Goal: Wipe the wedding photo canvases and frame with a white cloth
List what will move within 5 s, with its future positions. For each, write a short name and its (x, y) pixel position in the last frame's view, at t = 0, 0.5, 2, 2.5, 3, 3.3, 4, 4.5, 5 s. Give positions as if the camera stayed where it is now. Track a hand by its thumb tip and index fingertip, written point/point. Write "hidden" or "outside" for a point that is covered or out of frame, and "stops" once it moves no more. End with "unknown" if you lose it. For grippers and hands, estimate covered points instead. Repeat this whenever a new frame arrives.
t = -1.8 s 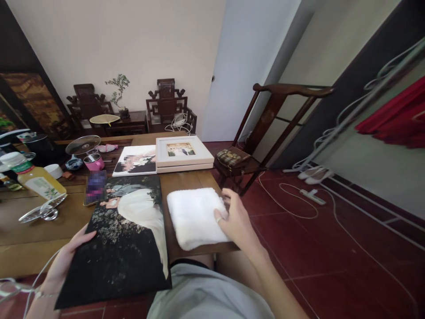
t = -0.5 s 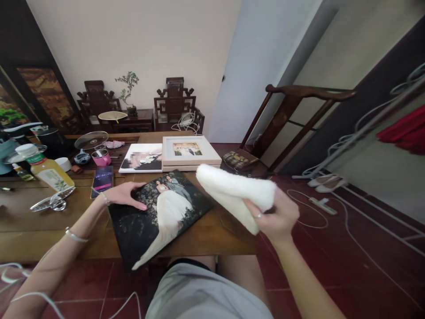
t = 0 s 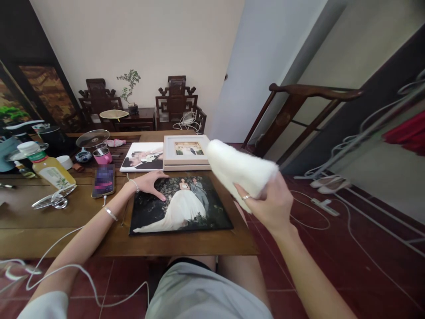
folded white cloth: (240, 173) (213, 198) (205, 179) (225, 222) (203, 175) (214, 198) (205, 184) (202, 208) (199, 190)
left hand: (164, 200)/(171, 177) (157, 204)/(152, 186) (154, 205)/(156, 191) (154, 205)/(156, 192) (154, 204)/(157, 191) (154, 205)/(156, 191) (150, 198)/(152, 185) (150, 199)/(155, 188) (150, 199)/(155, 188)
right hand: (237, 187)/(246, 181) (219, 213)/(209, 216) (208, 190)/(197, 190) (244, 245)/(220, 241) (206, 184)/(197, 182) (220, 217)/(204, 212) (204, 197)/(193, 193) (206, 230)/(192, 228) (199, 207)/(187, 204)

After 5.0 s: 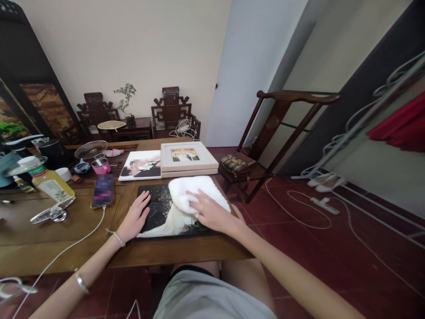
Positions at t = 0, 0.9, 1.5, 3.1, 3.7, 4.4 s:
folded white cloth: (197, 196) (203, 201) (198, 187) (188, 214) (181, 204) (174, 193)
right hand: (198, 212)/(186, 210) (206, 222)/(197, 224) (198, 200)/(188, 199) (186, 241)/(173, 241) unknown

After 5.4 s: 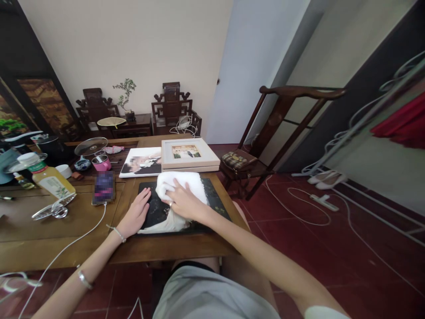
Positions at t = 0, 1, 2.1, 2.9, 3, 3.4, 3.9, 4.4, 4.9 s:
folded white cloth: (181, 190) hidden (214, 190) (203, 181) (204, 181) (220, 224) (201, 182) (218, 228) (201, 187)

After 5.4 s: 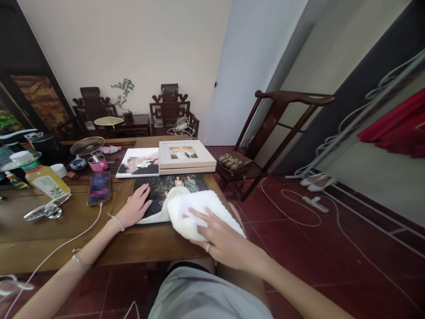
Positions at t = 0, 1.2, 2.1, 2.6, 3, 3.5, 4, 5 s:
folded white cloth: (201, 215) (184, 190) (172, 185) (179, 214) (175, 191) (174, 203) (193, 192) (175, 186)
right hand: (197, 239)/(193, 240) (173, 202)/(171, 200) (159, 193)/(159, 193) (166, 233)/(163, 231) (161, 200)/(160, 198) (163, 220)/(157, 217) (179, 202)/(174, 199) (163, 187)/(164, 189)

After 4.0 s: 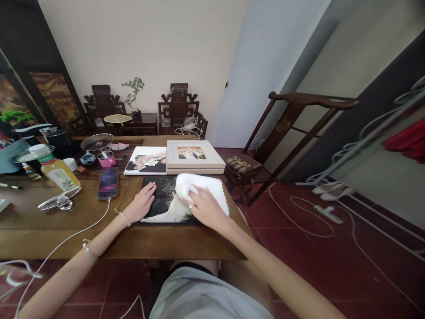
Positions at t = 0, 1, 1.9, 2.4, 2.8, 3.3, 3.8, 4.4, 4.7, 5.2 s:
folded white cloth: (201, 193) (183, 186) (209, 182) (221, 216) (205, 183) (216, 210) (205, 186) (209, 217) (200, 198) (196, 195)
right hand: (187, 202)/(182, 198) (172, 186)/(172, 188) (205, 185)/(204, 188) (218, 228)/(219, 232) (203, 186)/(203, 191) (211, 222)/(211, 224) (199, 191)/(197, 193) (202, 233)/(202, 234) (190, 207)/(190, 211) (186, 203)/(185, 206)

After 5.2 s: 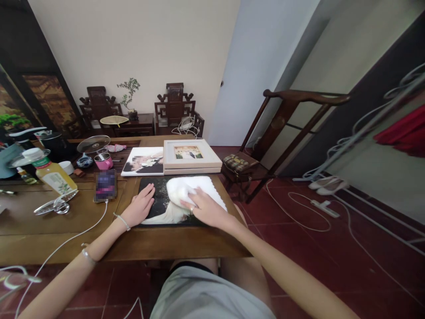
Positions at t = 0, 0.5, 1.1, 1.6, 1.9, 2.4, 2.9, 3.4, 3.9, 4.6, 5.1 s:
folded white cloth: (193, 194) (193, 201) (188, 188) (191, 213) (184, 184) (186, 210) (181, 195) (178, 190) (189, 207) (163, 207) (190, 195)
right hand: (183, 202)/(183, 205) (182, 213)/(183, 216) (176, 194)/(178, 198) (178, 228)/(180, 231) (172, 188)/(175, 192) (171, 227)/(170, 227) (167, 203)/(169, 205) (164, 199)/(165, 200) (179, 221)/(177, 221) (158, 230)/(155, 228) (181, 196)/(184, 203)

